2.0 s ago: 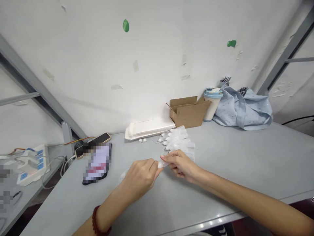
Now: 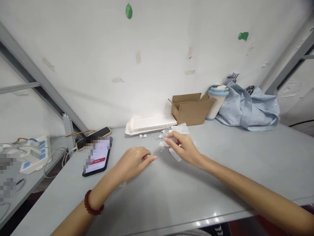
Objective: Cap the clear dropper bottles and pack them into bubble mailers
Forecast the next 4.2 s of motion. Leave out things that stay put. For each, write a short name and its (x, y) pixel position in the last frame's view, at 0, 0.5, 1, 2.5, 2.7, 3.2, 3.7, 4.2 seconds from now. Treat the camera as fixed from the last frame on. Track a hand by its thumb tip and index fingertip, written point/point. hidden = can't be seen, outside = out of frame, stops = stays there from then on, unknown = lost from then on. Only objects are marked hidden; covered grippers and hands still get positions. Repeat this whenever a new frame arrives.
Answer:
clear dropper bottle: (166, 144) (175, 154) stops
clear dropper bottle: hidden (124, 178) (127, 177) (160, 160) (161, 163) (161, 158) stops
small white dropper cap: (141, 136) (140, 136) (139, 137) (145, 156) (145, 158) (149, 158) (151, 155) (151, 156)
left hand: (154, 156)/(149, 162) (147, 137)/(145, 139) (141, 142)/(140, 143) (150, 157)/(152, 158) (150, 160)/(151, 160) (153, 160)/(152, 161) (154, 155)/(155, 158) (154, 157)/(154, 166)
right hand: (165, 138)/(166, 142) (169, 128)/(169, 127) (132, 185)/(130, 177) (163, 164)/(166, 165) (166, 161)/(168, 161) (162, 153)/(163, 157) (162, 150)/(161, 157) (162, 150)/(162, 156)

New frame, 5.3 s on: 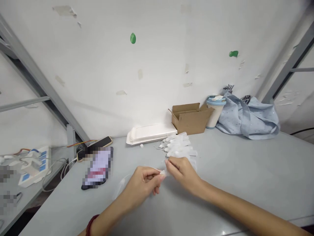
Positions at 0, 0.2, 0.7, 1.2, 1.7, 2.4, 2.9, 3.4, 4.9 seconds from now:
clear dropper bottle: (118, 190) (118, 190) (118, 190) (118, 190) (118, 190) (118, 190) (131, 185) (142, 180) (162, 167)
small white dropper cap: (142, 146) (142, 146) (142, 146) (142, 146) hidden hidden (130, 148) (141, 154) (155, 165)
left hand: (166, 174)/(159, 191) (165, 180)/(168, 186) (170, 171)/(167, 185) (169, 179)/(168, 184) (144, 147)/(140, 152) (149, 147)/(148, 143) (131, 149)/(131, 153) (141, 153)/(140, 157) (158, 165)/(156, 170)
right hand: (165, 166)/(174, 173) (169, 167)/(178, 172) (164, 168)/(172, 175) (169, 160)/(179, 173) (178, 139)/(176, 133) (153, 185)/(150, 185) (108, 191)/(122, 193) (147, 182)/(151, 185) (164, 169)/(163, 167)

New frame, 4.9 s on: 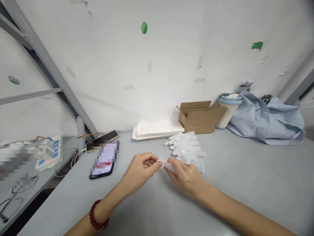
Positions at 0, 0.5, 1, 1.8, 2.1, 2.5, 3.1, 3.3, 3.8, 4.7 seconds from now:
clear dropper bottle: (168, 165) (167, 168) (169, 169) (169, 165) (168, 167) (170, 168) (171, 168) (170, 169) (171, 169) (173, 174)
small white dropper cap: (160, 161) (161, 164) (162, 166) (162, 164) (161, 166) (163, 166) (163, 167) (164, 168) (165, 169) (169, 175)
left hand: (163, 162)/(161, 167) (164, 163)/(161, 169) (165, 169)/(163, 168) (167, 166)/(165, 174) (165, 169)/(164, 178) (166, 165)/(164, 182) (166, 169)/(166, 174) (164, 170)/(162, 181) (164, 167)/(162, 180) (168, 178)/(163, 184)
right hand: (169, 166)/(168, 164) (168, 170)/(166, 167) (168, 171)/(168, 168) (171, 168)/(168, 166) (168, 172)/(167, 165) (168, 171)/(168, 165) (170, 170)/(168, 165) (170, 172)/(168, 167) (170, 171)/(167, 165) (169, 165)/(183, 171)

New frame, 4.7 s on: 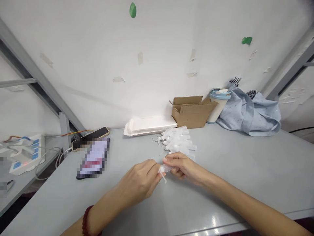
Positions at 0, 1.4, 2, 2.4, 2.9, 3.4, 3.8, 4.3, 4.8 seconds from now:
clear dropper bottle: (166, 168) (166, 146) (166, 153) (163, 156) (164, 154) (163, 154) (163, 157) (164, 157) (162, 158)
small white dropper cap: (161, 170) (162, 148) (162, 153) (159, 156) (160, 154) (159, 155) (159, 157) (160, 157) (158, 159)
left hand: (160, 173)/(156, 179) (155, 161)/(156, 169) (155, 154)/(155, 163) (153, 153)/(155, 164) (154, 153)/(155, 163) (154, 153)/(155, 163) (156, 156)/(156, 168) (156, 159)/(157, 158) (154, 160)/(157, 167)
right hand: (162, 159)/(176, 165) (171, 146)/(170, 152) (173, 147)/(171, 156) (171, 149)/(168, 156) (171, 148)/(170, 158) (169, 152)/(167, 156) (167, 155)/(164, 158) (168, 154)/(166, 158) (167, 155)/(165, 161)

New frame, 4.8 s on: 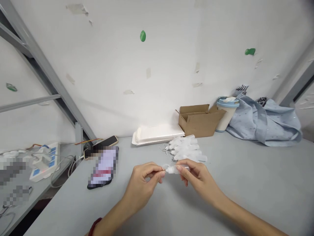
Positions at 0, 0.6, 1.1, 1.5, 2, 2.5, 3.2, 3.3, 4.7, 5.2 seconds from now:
clear dropper bottle: hidden hidden hidden hidden (178, 158) (176, 161) (174, 164) stops
clear dropper bottle: (173, 170) (171, 168) (151, 157) (153, 163) stops
small white dropper cap: (169, 170) (167, 168) (146, 158) (147, 164) stops
left hand: (163, 170)/(166, 178) (164, 169)/(164, 175) (144, 159)/(143, 166) (136, 161)/(138, 168) (152, 165)/(155, 161) (161, 171)/(163, 174) (161, 171)/(164, 179) stops
right hand: (177, 165)/(175, 172) (174, 166)/(172, 169) (179, 163)/(172, 159) (186, 161)/(173, 157) (182, 157)/(175, 156) (180, 157)/(176, 157) (177, 160)/(174, 160) stops

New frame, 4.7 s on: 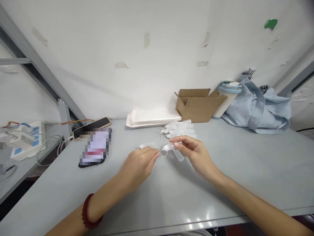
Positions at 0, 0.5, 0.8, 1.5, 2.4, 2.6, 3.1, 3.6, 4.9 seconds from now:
clear dropper bottle: (170, 147) (170, 147) (171, 147) (170, 147) (166, 158) (167, 158) (171, 150) (170, 153) (151, 153)
left hand: (157, 154)/(158, 160) (156, 154)/(160, 159) (156, 154)/(158, 162) (156, 154)/(158, 163) (156, 163)/(153, 174) (158, 163)/(156, 173) (159, 156)/(160, 164) (162, 160)/(159, 175) (142, 145)/(140, 146)
right hand: (175, 143)/(171, 142) (175, 143)/(171, 142) (175, 143)/(171, 142) (175, 144)/(171, 143) (172, 154)/(166, 155) (172, 153)/(167, 155) (175, 147)/(171, 145) (174, 150)/(171, 149) (174, 147)/(174, 148)

